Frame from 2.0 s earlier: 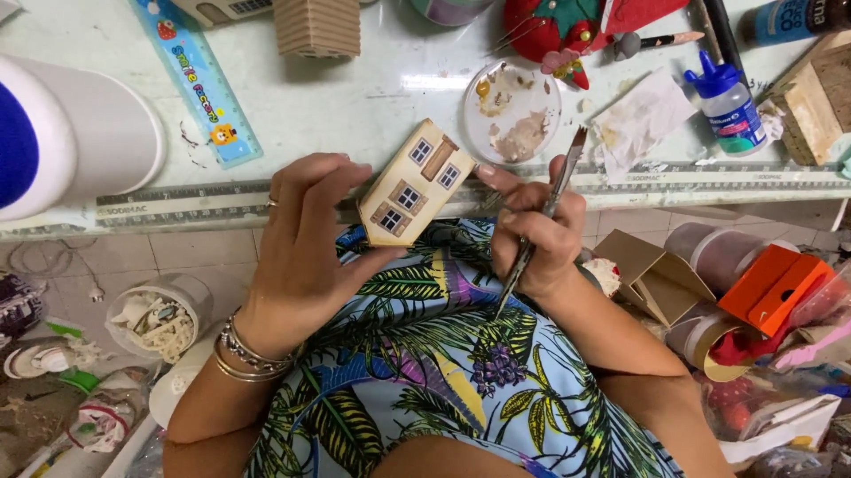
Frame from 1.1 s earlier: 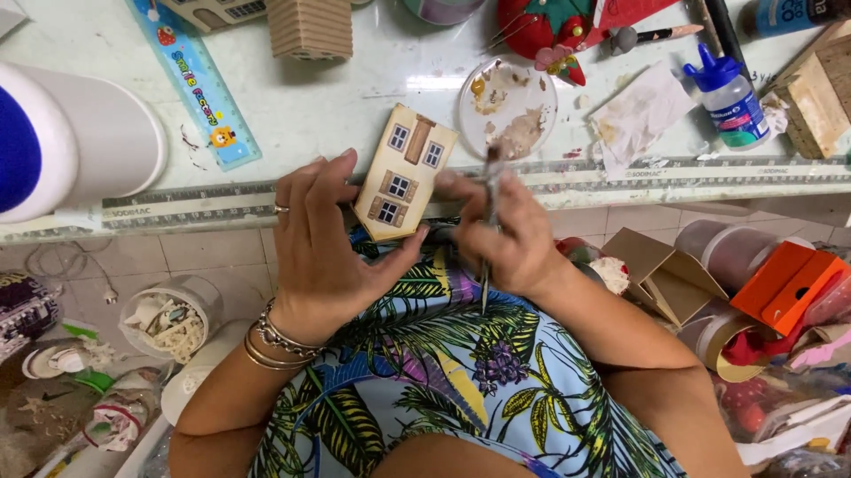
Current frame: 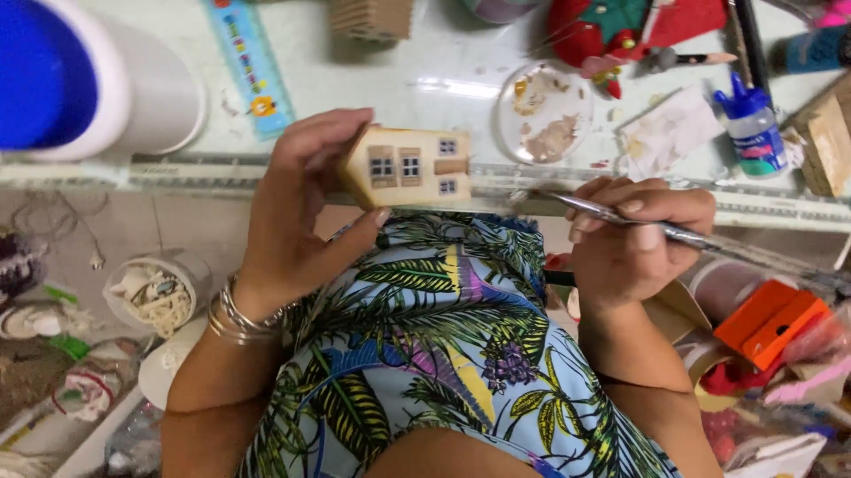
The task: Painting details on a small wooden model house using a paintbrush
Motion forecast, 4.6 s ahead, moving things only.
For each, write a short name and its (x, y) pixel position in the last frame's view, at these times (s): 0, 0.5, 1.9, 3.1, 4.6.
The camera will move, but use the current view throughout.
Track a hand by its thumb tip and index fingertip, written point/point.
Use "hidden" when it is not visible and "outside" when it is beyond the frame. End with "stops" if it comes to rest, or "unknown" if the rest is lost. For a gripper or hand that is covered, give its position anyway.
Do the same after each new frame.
narrow cream wooden model house: (406, 169) (405, 180) (426, 192) (431, 198) (433, 202)
long dark paintbrush: (685, 236) (626, 262) (564, 316) (556, 314) (588, 305)
left hand: (384, 215)/(355, 132) (362, 214)/(361, 164) (455, 244)/(398, 142) (461, 239)/(402, 167) (459, 247)/(415, 171)
right hand: (632, 222)/(631, 218) (590, 232)/(615, 223) (505, 261)/(505, 247) (469, 246)/(467, 244) (485, 240)/(481, 233)

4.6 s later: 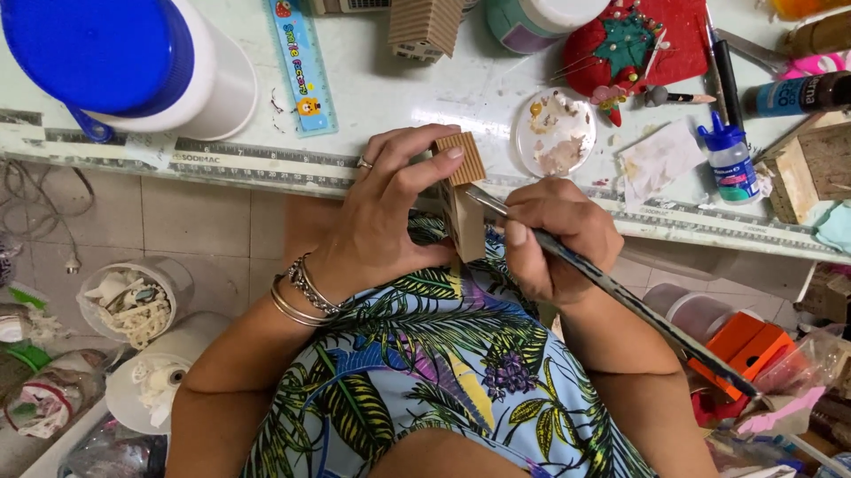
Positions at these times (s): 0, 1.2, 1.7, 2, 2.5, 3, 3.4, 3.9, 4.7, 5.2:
narrow cream wooden model house: (463, 194) (465, 188) (463, 189) (462, 190) (463, 193) (465, 196) (464, 198) (465, 196) (462, 196) (453, 179)
long dark paintbrush: (605, 285) (629, 321) (650, 297) (644, 304) (640, 315) (643, 294) (641, 291) (651, 296) (673, 310) (718, 259)
left hand: (479, 241)/(455, 161) (478, 236)/(456, 155) (475, 238)/(453, 150) (479, 234)/(449, 154) (478, 238)/(458, 159) (476, 236)/(460, 161) (473, 234)/(458, 164) (476, 236)/(458, 165) (473, 241)/(454, 158) (469, 229)/(442, 140)
right hand: (514, 225)/(507, 223) (522, 271)/(520, 271) (566, 253)/(555, 255) (543, 246)/(545, 239) (528, 240)/(522, 231) (549, 245)/(549, 236) (546, 237)/(552, 234) (548, 248)/(544, 244) (590, 252)/(584, 245) (677, 220)/(677, 214)

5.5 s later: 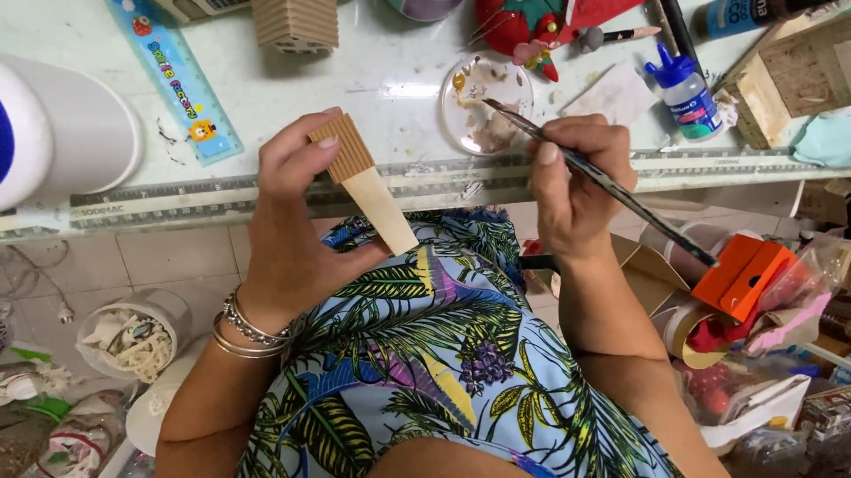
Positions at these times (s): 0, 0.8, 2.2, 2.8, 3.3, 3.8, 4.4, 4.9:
narrow cream wooden model house: (366, 186) (367, 186) (369, 187) (368, 185) (370, 184) (371, 190) (371, 189) (376, 164)
long dark paintbrush: (598, 178) (631, 244) (567, 248) (563, 233) (571, 216) (570, 227) (626, 241) (614, 215)
left hand: (403, 235)/(331, 146) (405, 233)/(332, 147) (401, 229)/(334, 154) (399, 232)/(333, 152) (396, 230)/(333, 149) (424, 229)/(318, 145) (381, 211)/(318, 164) (372, 203)/(338, 174)
right hand: (551, 144)/(553, 139) (533, 201)/(533, 208) (478, 228)/(479, 215) (461, 226)/(461, 214) (469, 231)/(464, 236) (531, 221)/(552, 200) (577, 182)/(580, 173) unknown

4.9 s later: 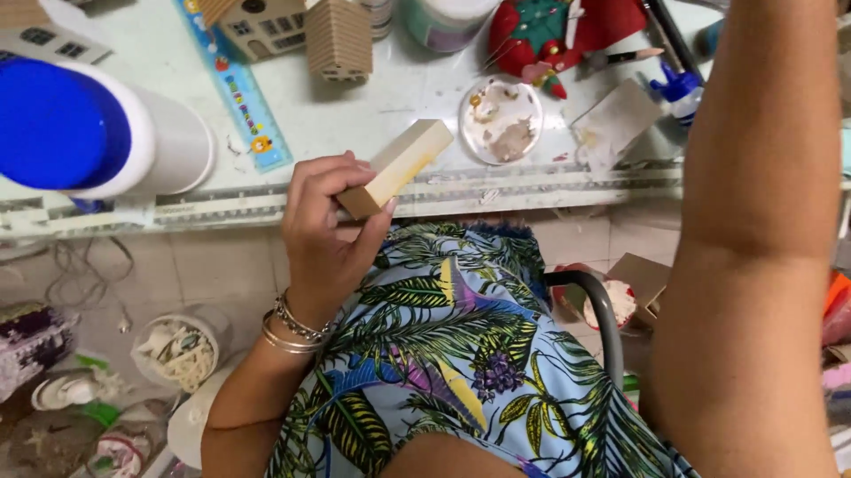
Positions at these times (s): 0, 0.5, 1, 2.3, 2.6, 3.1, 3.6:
narrow cream wooden model house: (396, 167) (394, 163) (388, 165) (388, 164) (390, 164) (332, 169) hidden
long dark paintbrush: (598, 202) (590, 182) (569, 185) (551, 214) (589, 166) (644, 202) (668, 208)
left hand: (392, 200)/(365, 175) (392, 197)/(363, 176) (389, 199)/(358, 177) (387, 197)/(357, 176) (386, 197)/(360, 177) (344, 163)/(306, 115) unknown

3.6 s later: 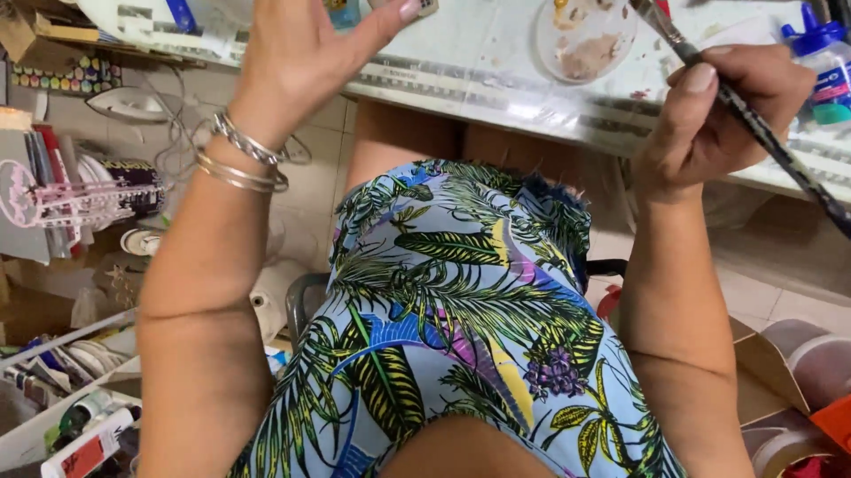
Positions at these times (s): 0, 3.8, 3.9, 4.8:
long dark paintbrush: (745, 117) (737, 47) (749, 153) hidden
right hand: (706, 75)/(716, 69) outside outside unknown

